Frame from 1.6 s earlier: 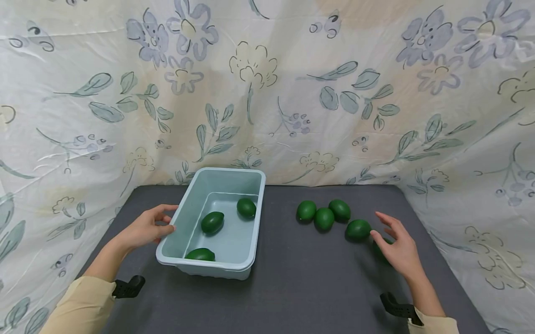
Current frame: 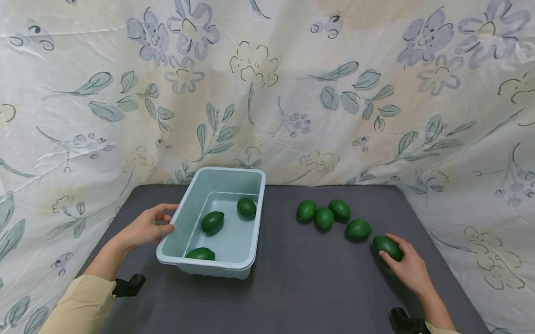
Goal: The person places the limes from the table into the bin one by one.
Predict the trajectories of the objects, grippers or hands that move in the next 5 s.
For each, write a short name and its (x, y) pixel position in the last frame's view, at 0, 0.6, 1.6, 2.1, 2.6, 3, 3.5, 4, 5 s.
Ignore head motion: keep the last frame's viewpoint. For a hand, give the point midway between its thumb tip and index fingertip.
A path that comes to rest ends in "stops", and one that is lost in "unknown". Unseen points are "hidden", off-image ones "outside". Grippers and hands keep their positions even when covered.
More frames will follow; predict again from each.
green lime: (387, 249) (380, 236) (352, 219) (335, 211) (317, 206) (305, 204) (294, 199) (283, 194) (249, 184)
right hand: (386, 243) (379, 231) (352, 216) (334, 208) (315, 204) (304, 201) (291, 196) (281, 191) (246, 181)

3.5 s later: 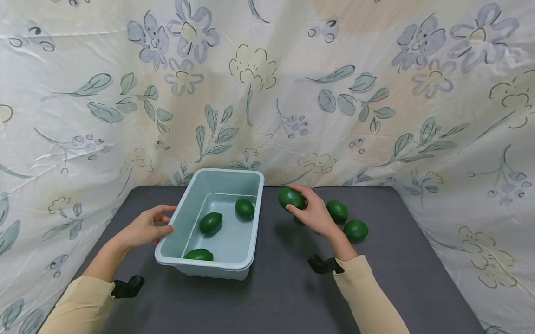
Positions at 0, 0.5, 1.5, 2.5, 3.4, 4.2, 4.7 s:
green lime: (292, 199) (281, 194) (248, 185) (228, 189) (216, 239) stops
right hand: (289, 197) (279, 192) (245, 182) (224, 186) (232, 185) (290, 193) (324, 195)

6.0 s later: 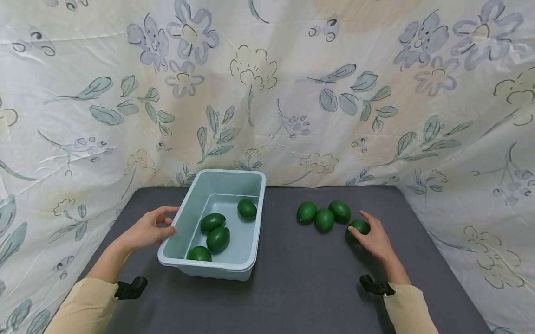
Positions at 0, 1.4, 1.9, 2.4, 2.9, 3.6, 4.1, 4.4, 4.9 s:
green lime: (359, 230) (359, 221) (349, 214) (335, 206) (320, 200) (299, 192) (285, 188) (277, 187) (258, 185)
right hand: (358, 219) (357, 215) (346, 208) (331, 201) (316, 194) (296, 186) (281, 183) (272, 181) (255, 180)

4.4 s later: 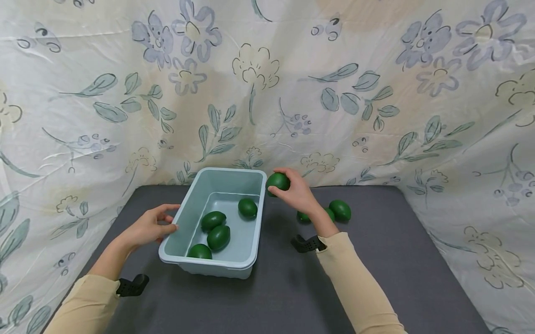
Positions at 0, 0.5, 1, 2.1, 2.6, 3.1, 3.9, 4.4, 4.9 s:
green lime: (278, 184) (260, 181) (243, 186) (235, 233) stops
right hand: (274, 179) (256, 178) (241, 182) (224, 188) (237, 187) (264, 189) (316, 188) (336, 192) (344, 202)

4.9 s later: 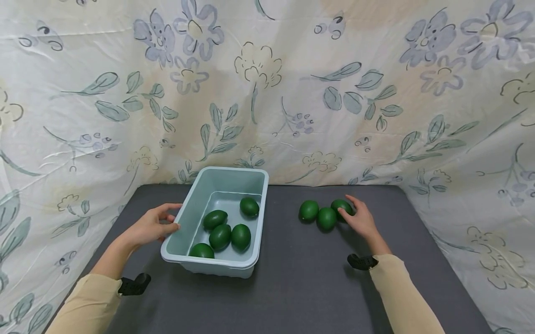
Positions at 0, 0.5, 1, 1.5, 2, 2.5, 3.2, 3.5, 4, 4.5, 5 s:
green lime: (342, 210) (342, 209) (342, 208) (344, 201) (339, 195) (329, 189) (308, 183) (299, 181) (282, 178) (266, 176) (254, 179)
right hand: (346, 202) (345, 203) (345, 205) (346, 198) (341, 191) (330, 185) (309, 179) (299, 178) (282, 175) (266, 174) (253, 176)

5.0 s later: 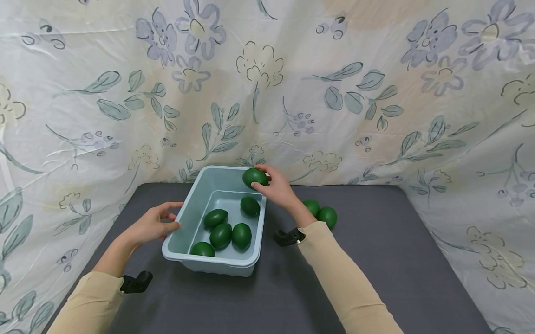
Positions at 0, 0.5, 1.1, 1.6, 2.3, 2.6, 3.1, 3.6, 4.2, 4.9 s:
green lime: (255, 178) (245, 177) (235, 180) (233, 215) stops
right hand: (255, 175) (244, 174) (234, 177) (237, 173) (256, 176) (269, 180) (297, 186) (317, 195) (326, 208) (326, 212)

